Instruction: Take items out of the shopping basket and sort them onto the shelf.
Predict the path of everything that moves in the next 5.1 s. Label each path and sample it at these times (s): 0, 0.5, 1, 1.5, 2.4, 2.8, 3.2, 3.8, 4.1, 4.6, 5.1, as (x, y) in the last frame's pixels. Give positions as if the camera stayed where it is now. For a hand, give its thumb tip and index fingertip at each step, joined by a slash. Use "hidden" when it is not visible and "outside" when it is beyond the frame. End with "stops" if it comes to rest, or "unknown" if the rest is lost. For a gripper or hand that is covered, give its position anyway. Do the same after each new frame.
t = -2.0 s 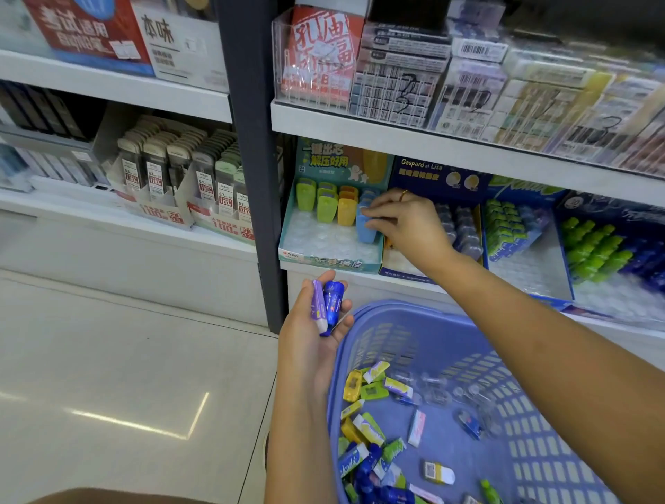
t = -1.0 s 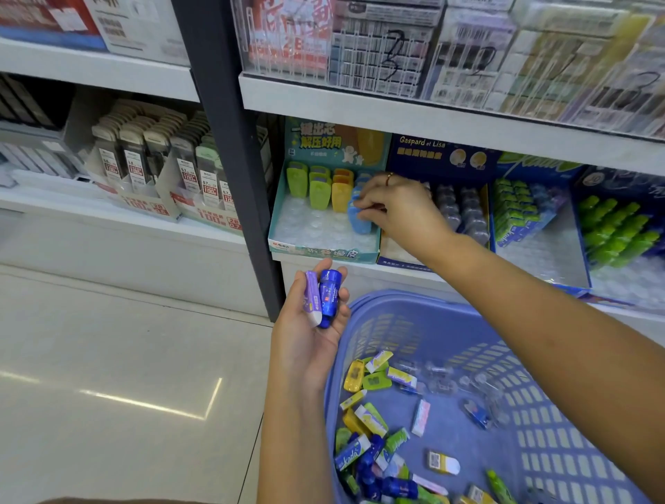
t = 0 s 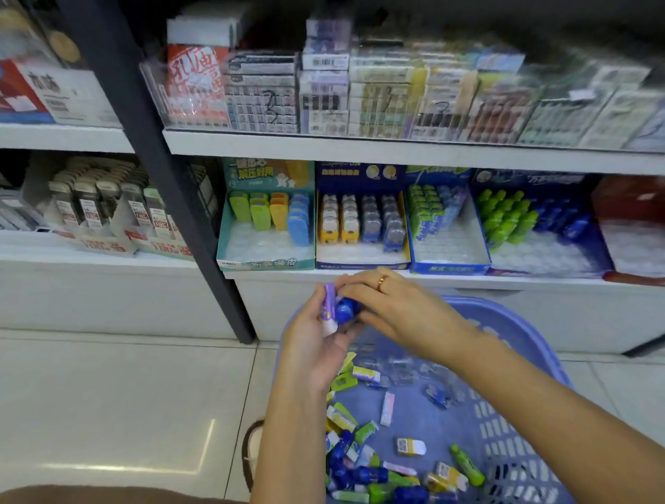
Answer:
dark blue bottle-shaped eraser: (346, 310) (575, 227) stops
purple sleeved eraser: (329, 309) (382, 314) (408, 314) (422, 307) (471, 204) (463, 208) (463, 203) (463, 210) stops
blue eraser with clear cap: (376, 383) (376, 383) hidden hidden hidden hidden hidden hidden hidden (390, 401) (392, 361)
pink and blue sleeved eraser: (388, 408) (388, 408) (388, 408) (388, 408) (388, 408) (388, 408) (388, 408) (388, 408) (388, 408) (388, 408) (391, 385)
purple and yellow sleeved eraser: (366, 374) (366, 374) (366, 374) (366, 374) (366, 374) (366, 374) (366, 374) (366, 374) (373, 385) (376, 386) (380, 386)
left hand: (326, 284)/(353, 283) (386, 289)/(414, 289) (419, 289)/(439, 288) (428, 293)/(447, 286) (459, 287)/(451, 246) (455, 288)/(453, 245) (456, 285)/(457, 251) (360, 398)/(359, 353) (374, 411)/(376, 372) (380, 408)/(377, 384) (393, 355)/(404, 363)
right hand: (358, 313)/(340, 291) (567, 227)/(591, 217) (559, 226)/(575, 219) (489, 240)/(494, 237) (487, 201)/(479, 197) (470, 203)/(464, 201) (472, 207)/(472, 197) (421, 426)/(426, 376) (396, 444)/(392, 389) (408, 430)/(388, 404) (410, 455)/(402, 439)

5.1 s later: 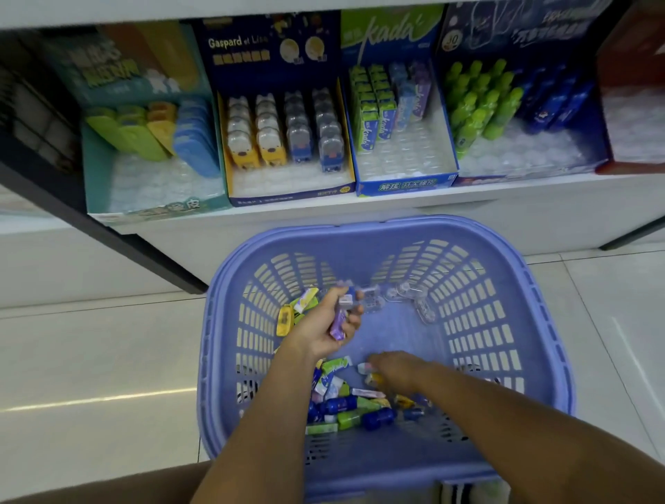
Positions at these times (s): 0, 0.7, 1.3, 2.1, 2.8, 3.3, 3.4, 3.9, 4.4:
blue eraser with clear cap: hidden (397, 356) (393, 277) (296, 150) (299, 157) stops
blue eraser with clear cap: (348, 298) (310, 311) (256, 278) (229, 251) (278, 268) (354, 148) (348, 154) (335, 161) (330, 162)
pink and blue sleeved eraser: (352, 322) (338, 288) (298, 271) (257, 250) (305, 298) (296, 269) (293, 268) (283, 259) (285, 262)
yellow and white capped eraser: (374, 378) (332, 328) (274, 288) (228, 261) (274, 301) (271, 270) (269, 268) (260, 257) (263, 261)
purple and yellow sleeved eraser: (339, 324) (328, 336) (280, 313) (247, 296) (268, 324) (284, 307) (283, 306) (277, 297) (283, 307)
left hand: (350, 290)/(361, 298) (322, 289)/(348, 273) (256, 255)/(298, 248) (224, 238)/(266, 231) (268, 244)/(324, 259) (282, 241)/(314, 241) (280, 239)/(309, 241) (280, 243)/(302, 234) (296, 258)/(295, 229)
right hand: (377, 379)/(370, 364) (323, 299)/(324, 301) (382, 249)/(362, 249) (299, 156)/(294, 137) (240, 240)/(285, 258) (353, 114)/(344, 133) (348, 141)/(343, 139) (340, 164)/(343, 146) (305, 193)/(313, 185)

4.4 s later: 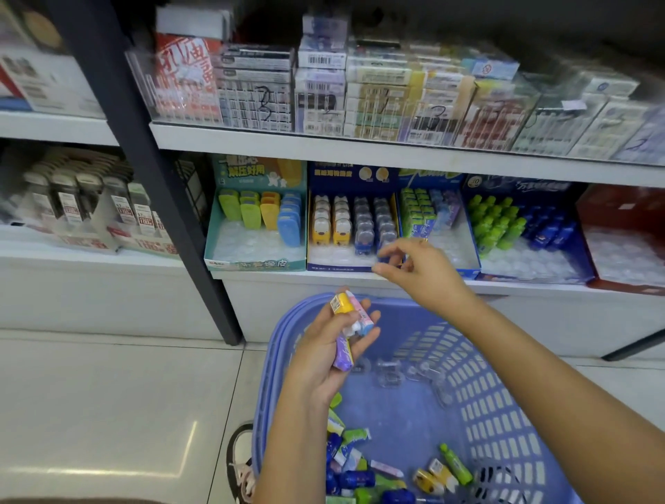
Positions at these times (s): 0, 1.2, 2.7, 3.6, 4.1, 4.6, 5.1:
pink and blue sleeved eraser: (359, 313) (453, 220) (441, 225) stops
yellow and white capped eraser: (345, 310) (371, 308) (323, 237) (320, 241) stops
purple and yellow sleeved eraser: (343, 353) (358, 353) (308, 332) (338, 310) (412, 287) (457, 213) (453, 222)
left hand: (360, 314)/(359, 293) (374, 295)/(385, 297) (303, 307)/(311, 291) (324, 289)/(331, 276) (411, 292)/(415, 275) (446, 292)/(441, 250) (447, 293)/(445, 252)
right hand: (371, 267)/(376, 262) (458, 210)/(459, 203) (324, 236)/(328, 222) (339, 311)/(341, 304) (429, 286)/(428, 279) (467, 204)/(464, 199) (462, 209)/(459, 206)

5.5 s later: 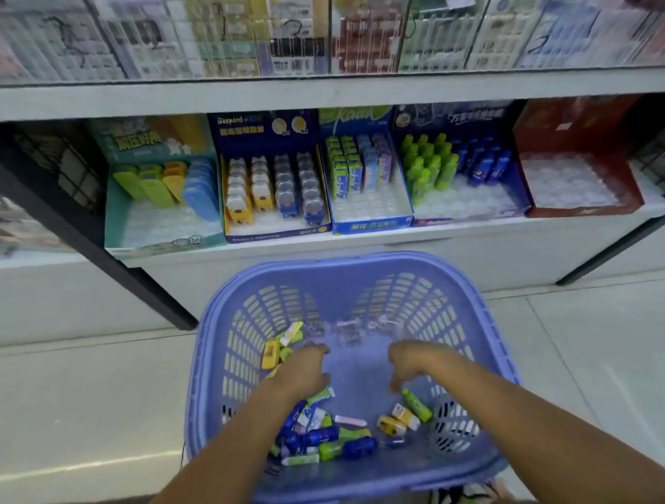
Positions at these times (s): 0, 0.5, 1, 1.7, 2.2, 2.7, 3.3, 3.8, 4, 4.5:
green bottle-shaped eraser: (417, 405) (406, 439) (394, 418) (328, 266) (392, 163) (445, 178) (443, 180) (436, 188) stops
yellow and white capped eraser: (405, 417) (395, 409) (385, 401) (295, 301) (266, 278) (340, 274) (350, 265) (334, 261) (326, 234) (258, 193)
yellow and white capped eraser: (391, 426) (383, 425) (378, 405) (283, 304) (255, 282) (329, 272) (339, 266) (317, 262) (278, 256) (210, 263)
green and blue sleeved eraser: (320, 396) (325, 394) (330, 362) (269, 315) (243, 292) (321, 282) (323, 278) (304, 276) (265, 270) (197, 279)
left hand: (330, 371)/(327, 344) (319, 399)/(314, 382) (339, 364)/(326, 381) (288, 280)/(304, 276) (237, 256)/(271, 253) (320, 242)/(342, 246) (324, 247)/(349, 240) (299, 249)/(320, 240) (262, 241)/(280, 232) (194, 245)/(216, 240)
right hand: (388, 389)/(392, 367) (381, 433)/(390, 415) (381, 408)/(397, 405) (329, 255)/(330, 250) (383, 163)/(397, 146) (442, 182)/(455, 162) (430, 196)/(452, 166) (336, 272)/(330, 253) (335, 238)/(329, 229) (258, 201)/(261, 184)

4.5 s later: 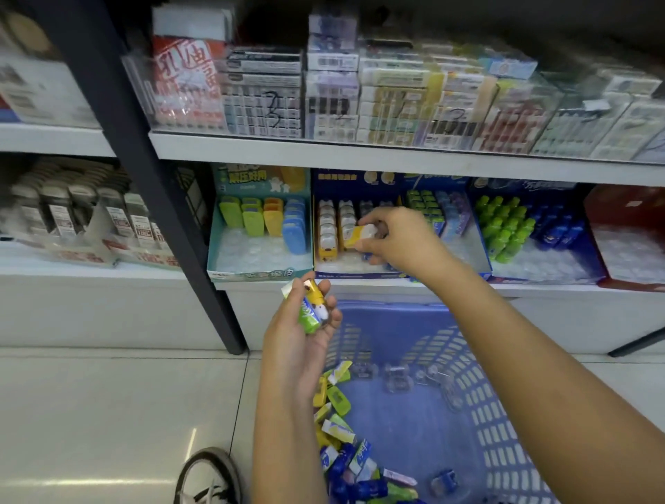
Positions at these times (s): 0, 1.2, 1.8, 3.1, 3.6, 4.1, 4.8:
yellow and white capped eraser: (359, 236) (348, 245) stops
yellow and white capped eraser: (316, 297) (316, 307) (313, 290) (327, 256) stops
green and blue sleeved eraser: (304, 311) (304, 320) (307, 310) (306, 311) (322, 296) (422, 255) (428, 234)
left hand: (301, 278)/(320, 275) (301, 292)/(318, 286) (294, 285)/(307, 265) (300, 298)/(315, 284) (317, 290)/(326, 287) (411, 273)/(420, 272) (442, 296)/(439, 253)
right hand: (355, 242)/(356, 227) (342, 240)/(346, 232) (318, 305)/(321, 312) (328, 251)/(328, 242) (333, 252)/(328, 239) (442, 257)/(448, 245) (438, 229)/(434, 221)

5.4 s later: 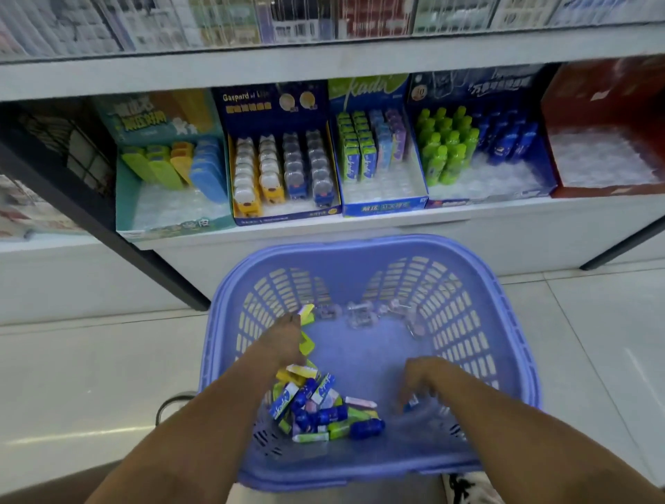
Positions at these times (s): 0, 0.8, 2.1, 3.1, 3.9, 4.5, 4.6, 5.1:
blue eraser with clear cap: (412, 401) hidden hidden hidden (440, 234) (367, 254) (353, 257) (249, 243)
pink and blue sleeved eraser: (361, 402) hidden hidden (428, 342) (418, 248) (401, 213) (428, 203) (334, 146)
bunch of colourful sleeved erasers: hidden hidden (333, 378) (371, 359) (370, 294) (341, 286) (330, 284) (226, 268)
left hand: (307, 359)/(296, 311) (296, 341)/(301, 329) (334, 386)/(329, 355) (383, 360)/(380, 360) (401, 296)/(404, 287) (359, 256)/(376, 251) (345, 257)/(353, 253) (232, 238)/(232, 237)
right hand: (404, 404)/(412, 391) (296, 405)/(321, 380) (356, 386)/(359, 377) (401, 347)/(398, 340) (401, 234)/(403, 233) (407, 188)/(375, 188) (428, 170)/(399, 162) (337, 125)/(334, 123)

